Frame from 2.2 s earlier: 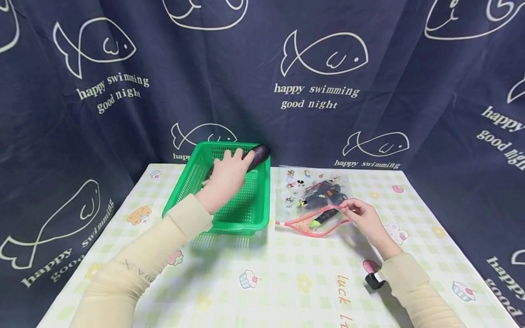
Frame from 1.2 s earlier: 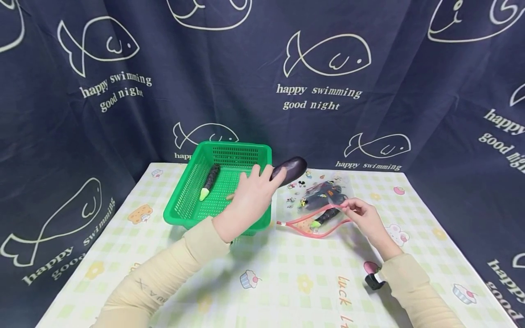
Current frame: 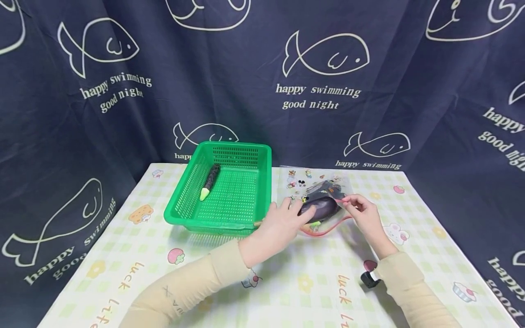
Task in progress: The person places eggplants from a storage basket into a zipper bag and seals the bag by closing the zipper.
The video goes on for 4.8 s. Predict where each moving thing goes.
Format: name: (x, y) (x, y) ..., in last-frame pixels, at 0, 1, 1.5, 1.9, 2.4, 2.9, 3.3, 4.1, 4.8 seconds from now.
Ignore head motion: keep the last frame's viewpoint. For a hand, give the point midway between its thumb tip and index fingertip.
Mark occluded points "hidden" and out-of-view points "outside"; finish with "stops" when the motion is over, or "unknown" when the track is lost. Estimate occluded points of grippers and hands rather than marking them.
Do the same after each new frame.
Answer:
smooth glossy purple eggplant: (314, 210) (319, 220) (321, 220) (323, 219) (325, 218) (326, 217) (327, 215) (324, 218) (320, 221)
left hand: (311, 218) (318, 228) (322, 227) (325, 226) (328, 228) (329, 225) (330, 222) (323, 229) (313, 244)

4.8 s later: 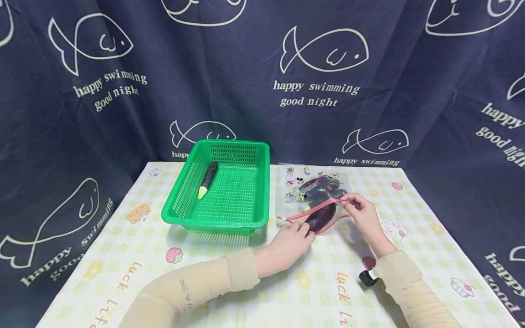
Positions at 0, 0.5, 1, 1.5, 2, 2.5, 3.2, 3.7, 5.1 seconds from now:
smooth glossy purple eggplant: (319, 219) (319, 218) (321, 218) (325, 216) (327, 213) (329, 211) (330, 208) (332, 206) (333, 203)
left hand: (312, 241) (308, 242) (310, 241) (317, 237) (323, 233) (329, 230) (333, 227) (336, 225) (339, 220)

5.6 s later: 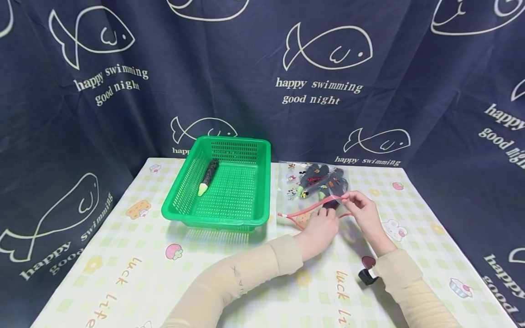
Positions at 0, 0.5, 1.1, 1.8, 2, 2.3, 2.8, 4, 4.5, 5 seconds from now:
left hand: (338, 224) (337, 226) (333, 214) (310, 194) (300, 185) (283, 171) (254, 159) (229, 170) (220, 171) (217, 172)

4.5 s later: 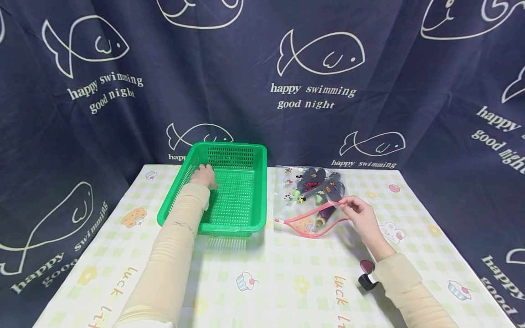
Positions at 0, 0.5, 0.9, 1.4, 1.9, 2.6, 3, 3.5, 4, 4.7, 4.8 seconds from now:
dark bumpy eggplant with light green stem: hidden (210, 174) (211, 175) (213, 176) (216, 176) (218, 174) (222, 169) (230, 165) (235, 164) (251, 167) (255, 168)
left hand: (216, 177) (213, 178) (213, 177) (215, 177) (216, 178) (218, 177) (223, 170) (232, 166) (238, 164) (256, 169) (259, 171)

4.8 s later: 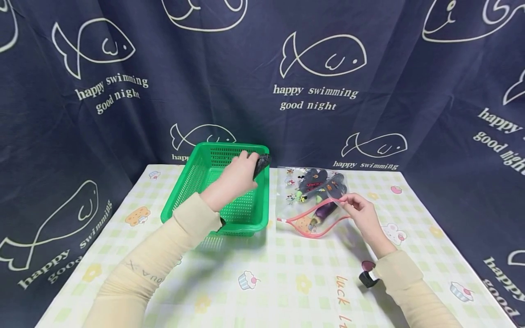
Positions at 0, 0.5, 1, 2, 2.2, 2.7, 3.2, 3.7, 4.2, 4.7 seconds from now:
dark bumpy eggplant with light green stem: (258, 168) (277, 179) (296, 191) (320, 213) (320, 215) (321, 221) (320, 222) (321, 219) (319, 221) (317, 225)
left hand: (262, 171) (281, 181) (300, 194) (318, 221) (318, 225) (322, 230) (324, 232) (328, 228) (324, 231) (314, 240)

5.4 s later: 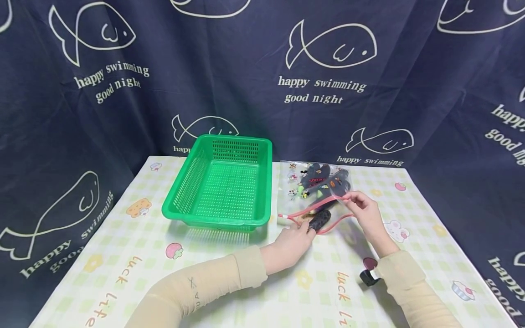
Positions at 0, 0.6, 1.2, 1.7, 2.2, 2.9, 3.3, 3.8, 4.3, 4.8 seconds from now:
dark bumpy eggplant with light green stem: (317, 222) (320, 221) (328, 216) (332, 212) stops
left hand: (312, 238) (315, 236) (325, 231) (334, 226) (338, 222) (338, 224) (329, 226) (302, 215) (294, 222) (290, 219)
right hand: (349, 200) (349, 200) (350, 199) (350, 199) (350, 199) (351, 199) (352, 199) (357, 200) (361, 211) (360, 225)

